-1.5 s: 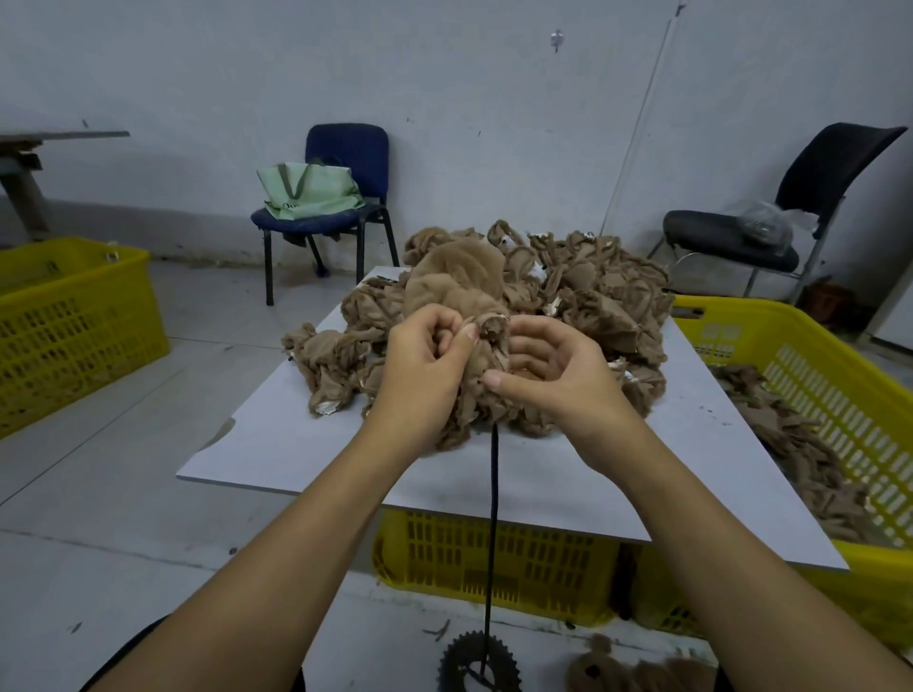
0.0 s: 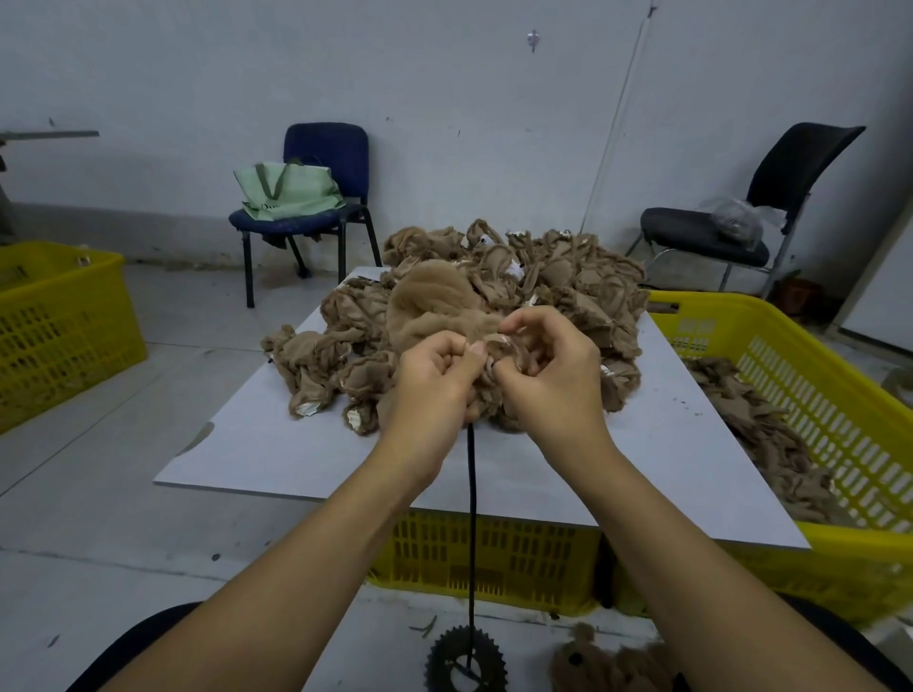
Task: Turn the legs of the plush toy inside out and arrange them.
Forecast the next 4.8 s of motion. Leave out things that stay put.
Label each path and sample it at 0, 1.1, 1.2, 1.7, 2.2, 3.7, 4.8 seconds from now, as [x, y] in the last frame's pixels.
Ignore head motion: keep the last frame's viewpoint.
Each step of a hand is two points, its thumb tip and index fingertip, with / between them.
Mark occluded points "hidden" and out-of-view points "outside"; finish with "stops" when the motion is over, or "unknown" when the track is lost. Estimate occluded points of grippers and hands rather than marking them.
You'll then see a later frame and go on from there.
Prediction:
brown unstuffed plush toy: [454, 322] [494, 323] [486, 313] [524, 335] [522, 338] [522, 366] [526, 383]
left hand: [481, 342]/[481, 372] [429, 359]/[425, 355] [424, 352]/[420, 351] [459, 365]/[478, 324] [453, 363]/[466, 320] [453, 405]/[456, 368] [457, 445]/[480, 428]
right hand: [497, 358]/[498, 332] [455, 377]/[477, 392] [456, 352]/[469, 382] [517, 339]/[498, 333] [528, 358]/[523, 340] [546, 353]/[519, 341] [547, 363]/[526, 360]

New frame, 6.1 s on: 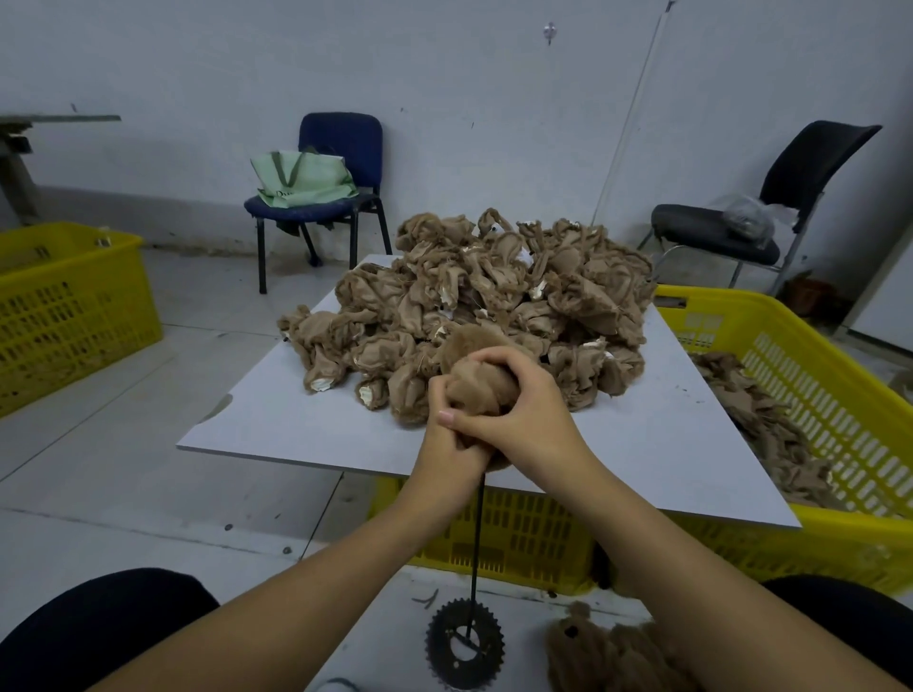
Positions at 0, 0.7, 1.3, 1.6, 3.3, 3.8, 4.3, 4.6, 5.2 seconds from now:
brown unstuffed plush toy: [479, 382] [488, 425] [487, 426] [484, 400] [505, 424] [488, 396] [502, 402] [502, 423] [469, 412]
left hand: [505, 424]/[485, 388] [472, 404]/[490, 392] [481, 402]/[496, 398] [453, 368]/[465, 382] [491, 433]/[505, 425] [511, 354]/[505, 377] [512, 377]/[502, 381] [517, 402]/[521, 431] [439, 377]/[429, 373]
right hand: [440, 412]/[467, 360] [462, 429]/[475, 392] [454, 443]/[458, 415] [451, 415]/[480, 378] [483, 463]/[488, 471] [468, 424]/[486, 401] [492, 417]/[493, 435] [478, 467]/[483, 465] [470, 448]/[461, 419]

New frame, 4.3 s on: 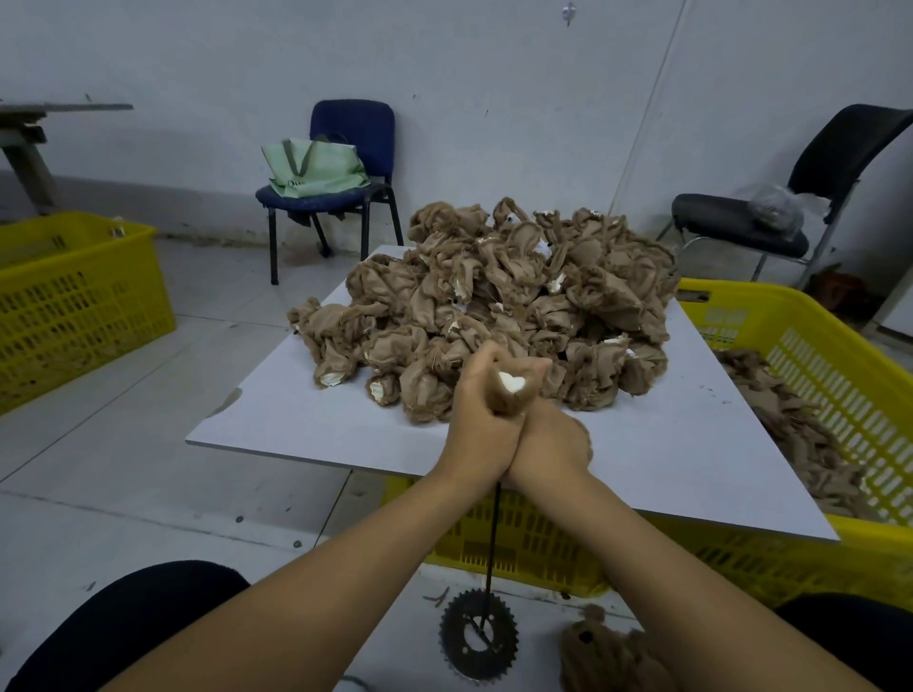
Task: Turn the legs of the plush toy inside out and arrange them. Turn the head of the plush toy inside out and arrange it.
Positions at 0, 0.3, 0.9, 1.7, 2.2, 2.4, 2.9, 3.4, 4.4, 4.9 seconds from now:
brown unstuffed plush toy: [519, 402] [519, 424] [484, 412] [511, 415] [501, 412] [505, 426] [518, 383] [499, 394] [526, 334] [531, 381]
left hand: [531, 377]/[520, 381] [535, 402]/[539, 434] [453, 375]/[442, 371] [498, 377]/[517, 401] [505, 414]/[520, 378] [505, 407]/[516, 405] [493, 337]/[502, 344] [482, 334]/[490, 343] [538, 301]/[490, 282] [520, 347]/[512, 367]
right hand: [509, 417]/[510, 437] [493, 469]/[498, 466] [486, 451]/[477, 420] [490, 424]/[504, 389] [524, 416]/[488, 367] [516, 424]/[488, 417] [537, 332]/[499, 353] [533, 357]/[538, 379] [534, 313]/[534, 329] [534, 349]/[532, 363]

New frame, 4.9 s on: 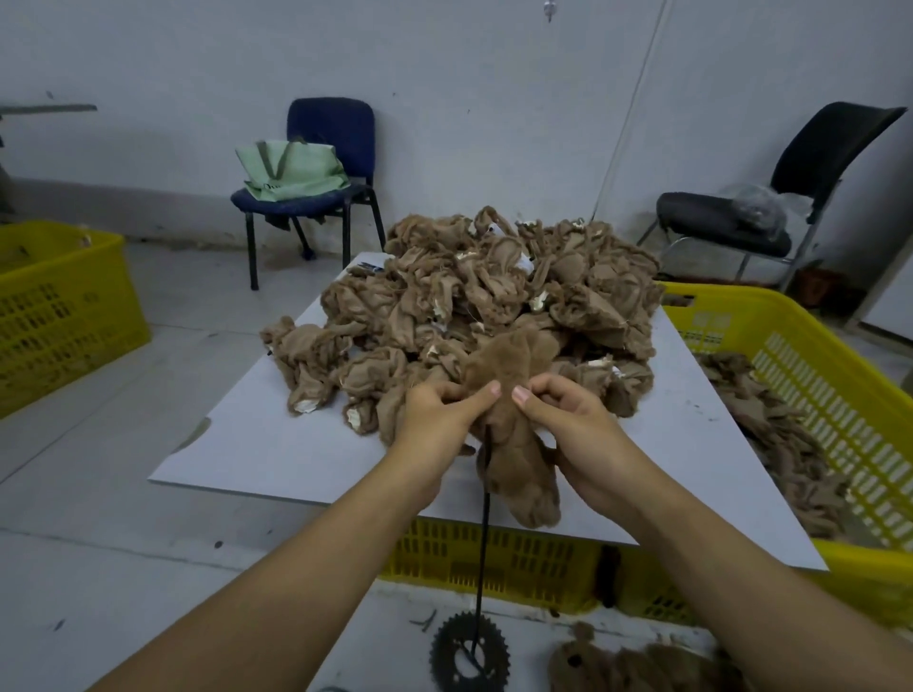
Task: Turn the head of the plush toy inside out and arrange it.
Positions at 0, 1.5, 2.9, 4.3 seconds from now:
brown unstuffed plush toy: [511, 421] [495, 372] [507, 449] [490, 447]
left hand: [499, 383]/[491, 404] [508, 380]/[458, 328] [508, 478]/[521, 400] [478, 444]/[513, 411]
right hand: [513, 388]/[511, 405] [529, 378]/[513, 363] [498, 488]/[502, 506] [507, 453]/[482, 451]

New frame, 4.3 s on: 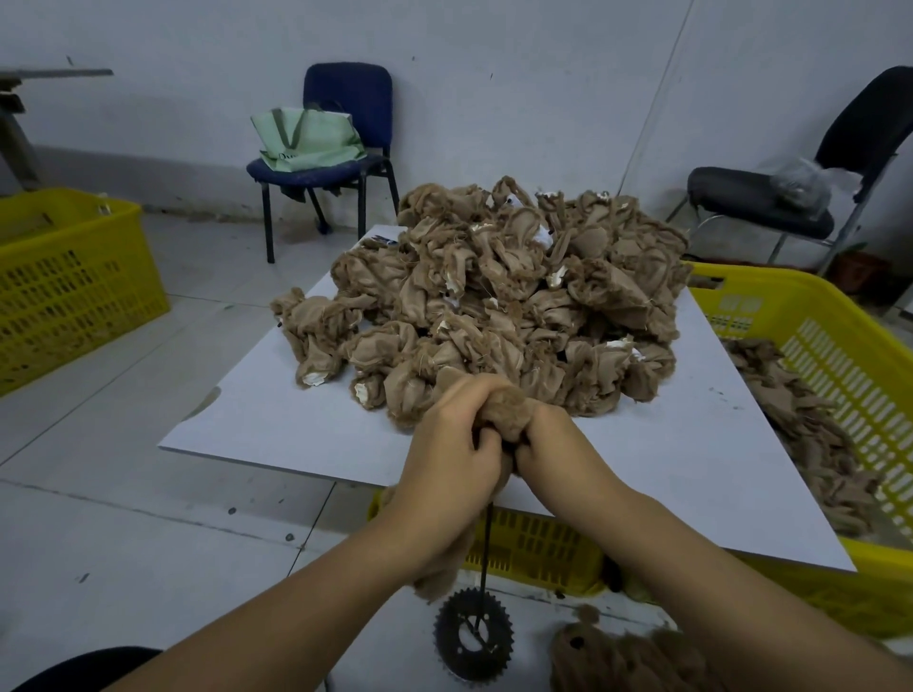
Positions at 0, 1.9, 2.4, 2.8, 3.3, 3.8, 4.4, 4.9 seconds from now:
brown unstuffed plush toy: [499, 428] [513, 426] [540, 410] [518, 409] [495, 439] [495, 443] [522, 464] [525, 450]
left hand: [487, 424]/[525, 391] [491, 422]/[505, 434] [526, 411]/[527, 407] [551, 422]/[508, 372] [504, 369]/[505, 378] [493, 359]/[459, 338] [473, 371]/[496, 355] [507, 384]/[507, 402]

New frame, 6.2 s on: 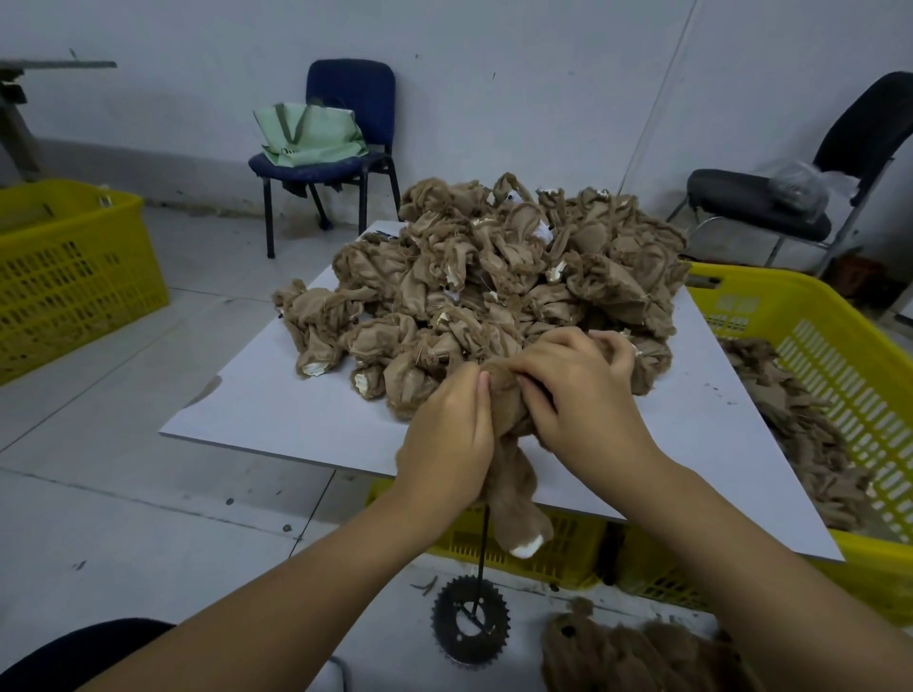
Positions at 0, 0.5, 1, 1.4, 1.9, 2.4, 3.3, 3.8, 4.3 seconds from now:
brown unstuffed plush toy: [506, 435] [514, 462] [510, 458] [511, 475] [516, 469] [506, 472] [513, 508] [510, 513] [513, 503]
left hand: [486, 372]/[489, 405] [505, 387]/[500, 415] [488, 366]/[493, 419] [524, 421]/[507, 433] [506, 376]/[493, 421] [495, 366]/[493, 424] [521, 421]/[499, 467] [525, 392]/[528, 445] [496, 384]/[505, 440]
right hand: [521, 371]/[500, 370] [530, 393]/[511, 408] [517, 392]/[495, 413] [523, 415]/[512, 434] [518, 402]/[512, 424] [506, 408]/[500, 424] [525, 457]/[522, 464] [512, 440]/[504, 441] [517, 436]/[519, 451]

